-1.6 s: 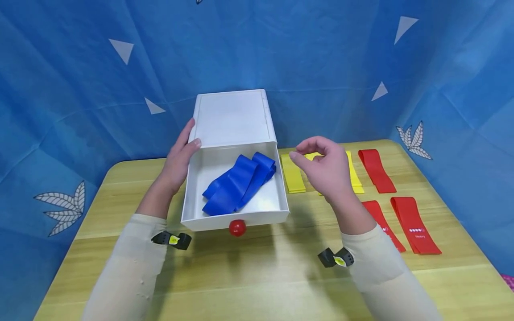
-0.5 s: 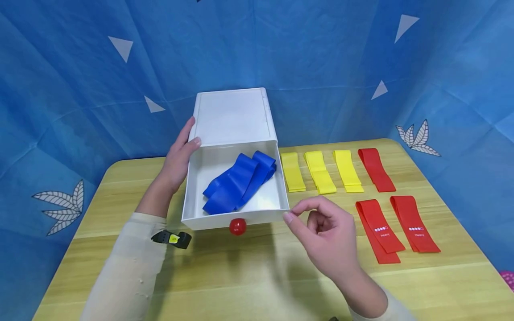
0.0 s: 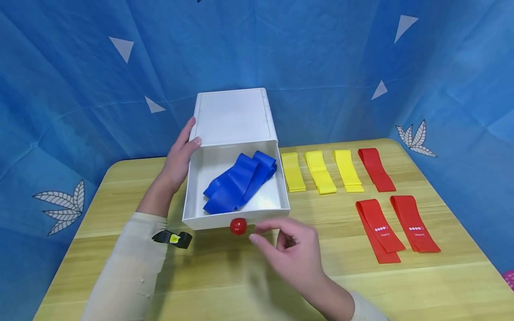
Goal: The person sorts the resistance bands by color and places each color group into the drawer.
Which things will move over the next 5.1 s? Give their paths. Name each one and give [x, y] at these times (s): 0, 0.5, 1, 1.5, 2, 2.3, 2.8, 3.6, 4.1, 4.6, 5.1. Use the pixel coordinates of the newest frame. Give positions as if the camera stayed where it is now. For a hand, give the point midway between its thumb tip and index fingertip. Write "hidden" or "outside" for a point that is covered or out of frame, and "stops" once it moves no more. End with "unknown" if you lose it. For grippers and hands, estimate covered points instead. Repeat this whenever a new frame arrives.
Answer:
white top drawer with red knob: [236, 188] [236, 188] [235, 188] [236, 186] [235, 177] [235, 172] [234, 164] [235, 157] stops
right hand: [255, 233] [244, 231] [240, 230] [241, 226] [240, 214] [239, 204] [238, 188] [239, 167] [239, 159] [241, 162] [240, 178]

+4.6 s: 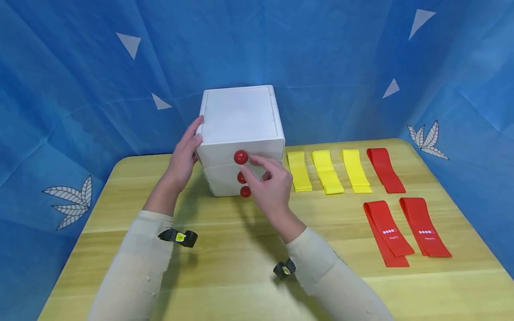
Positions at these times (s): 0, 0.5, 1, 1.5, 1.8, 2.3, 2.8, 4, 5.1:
white middle drawer with red knob: [240, 175] [240, 175] [241, 174] [242, 174] [242, 175] [242, 178] [242, 184] [242, 197] [242, 201]
right hand: [247, 162] [246, 177] [243, 177] [243, 178] [243, 177] [242, 185] [242, 200] [242, 232] [304, 230]

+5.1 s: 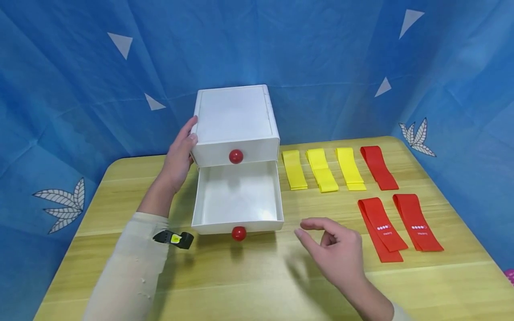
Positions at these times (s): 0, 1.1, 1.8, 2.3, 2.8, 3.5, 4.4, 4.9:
red resistance band: [381, 227] [381, 227] [383, 232] [383, 232] [383, 234] [374, 216] [295, 165] [233, 182]
right hand: [299, 228] [371, 192] [371, 201] [370, 205] [372, 206] [376, 197] [308, 148] [238, 166]

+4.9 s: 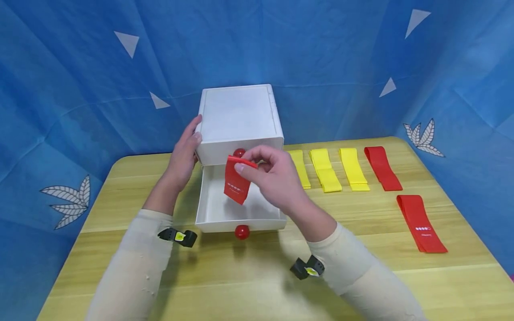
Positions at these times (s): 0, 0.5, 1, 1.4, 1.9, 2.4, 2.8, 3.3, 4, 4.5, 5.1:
red resistance band: [238, 180] [216, 200] [235, 200] [242, 199] [245, 197] stops
right hand: [242, 164] [217, 185] [242, 183] [254, 179] [266, 173] [267, 172] [275, 168] [307, 168] [358, 174] [392, 181] [407, 193]

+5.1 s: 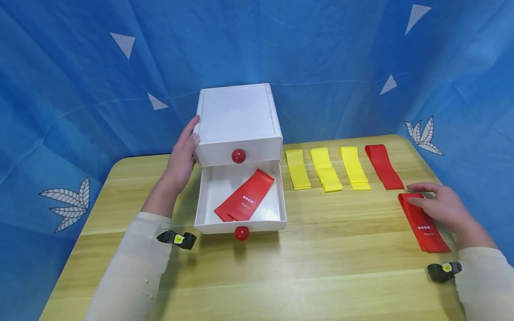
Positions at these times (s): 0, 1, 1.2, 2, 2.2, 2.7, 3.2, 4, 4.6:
red resistance band: [422, 223] [417, 219] [413, 214] [371, 185] [352, 177] [313, 153] [265, 157] [226, 195] [236, 194]
right hand: [408, 192] [418, 196] [418, 193] [384, 170] [369, 161] [336, 137] [277, 143] [234, 176] [246, 172]

